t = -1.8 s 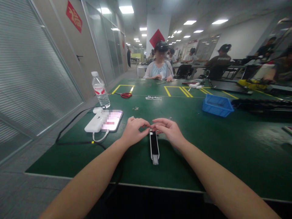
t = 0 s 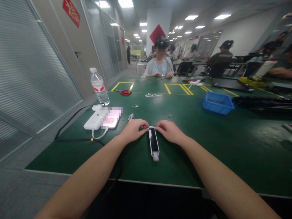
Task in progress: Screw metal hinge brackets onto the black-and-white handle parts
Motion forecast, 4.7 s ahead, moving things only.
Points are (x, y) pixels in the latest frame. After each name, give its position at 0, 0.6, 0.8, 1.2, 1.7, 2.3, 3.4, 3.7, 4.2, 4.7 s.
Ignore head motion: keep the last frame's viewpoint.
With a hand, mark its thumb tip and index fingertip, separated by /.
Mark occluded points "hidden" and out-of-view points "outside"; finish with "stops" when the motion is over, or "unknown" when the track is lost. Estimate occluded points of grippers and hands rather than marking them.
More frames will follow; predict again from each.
metal hinge bracket: hidden hidden hidden hidden (137, 122) (138, 125) (142, 130) stops
left hand: (146, 130)/(148, 129) (147, 131)/(149, 128) (147, 131)/(149, 128) (145, 132)/(147, 123) (132, 118)/(134, 115) (134, 123)/(136, 122) (142, 128)/(145, 128) (142, 128)/(146, 128) (143, 132)/(145, 129) (147, 132)/(146, 129)

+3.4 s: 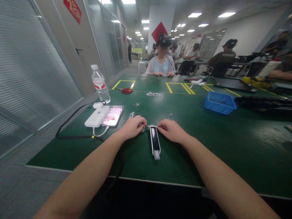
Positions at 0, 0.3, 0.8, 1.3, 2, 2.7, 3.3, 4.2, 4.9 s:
metal hinge bracket: (132, 114) (132, 114) (132, 114) (132, 114) (132, 114) (132, 114) (132, 114) (134, 117) (147, 116)
left hand: (143, 126)/(146, 127) (143, 127)/(146, 126) (144, 130)/(146, 127) (147, 131)/(147, 127) (148, 131)/(146, 126) (147, 133)/(147, 126) (147, 133)/(148, 127) (134, 121)/(134, 111) (146, 120)/(146, 113)
right hand: (158, 128)/(157, 129) (158, 128)/(157, 130) (158, 128)/(157, 130) (158, 128)/(158, 130) (159, 128)/(157, 129) (159, 127)/(158, 130) (159, 127)/(158, 130) (160, 123)/(157, 124) (158, 123)/(155, 122)

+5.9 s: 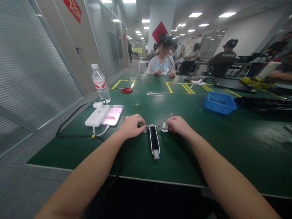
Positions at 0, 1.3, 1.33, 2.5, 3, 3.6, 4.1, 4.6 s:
right hand: (167, 123)/(168, 127) (161, 124)/(161, 127) (161, 124)/(161, 126) (161, 126)/(159, 127) (161, 131)/(160, 126) (160, 131)/(159, 127) (160, 129)/(159, 127) (158, 128)/(158, 129)

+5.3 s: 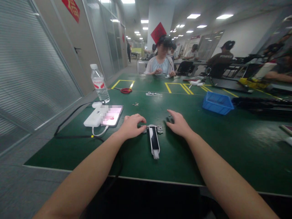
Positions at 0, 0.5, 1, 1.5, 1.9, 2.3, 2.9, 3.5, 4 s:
small metal fasteners: (168, 117) (167, 119) (167, 121) (158, 120) (151, 126) hidden hidden hidden hidden
left hand: (145, 127)/(146, 125) (146, 127)/(146, 124) (146, 127)/(146, 124) (148, 128)/(149, 124) (152, 128)/(149, 126) (150, 125)/(150, 124) (144, 127)/(144, 126) stops
right hand: (168, 122)/(166, 111) (168, 122)/(166, 118) (169, 122)/(167, 122) (160, 121)/(158, 122) (152, 125)/(152, 127) (154, 122)/(155, 122) (160, 125)/(159, 122) (161, 124)/(159, 122) (160, 123)/(157, 122)

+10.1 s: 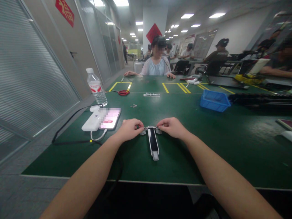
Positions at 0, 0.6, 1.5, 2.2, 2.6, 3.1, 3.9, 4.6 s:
left hand: (143, 129)/(143, 129) (143, 127)/(143, 128) (143, 129)/(143, 129) (143, 129)/(143, 130) (143, 128)/(143, 129) (143, 129)/(143, 129) (143, 128)/(144, 129) (143, 121)/(145, 127)

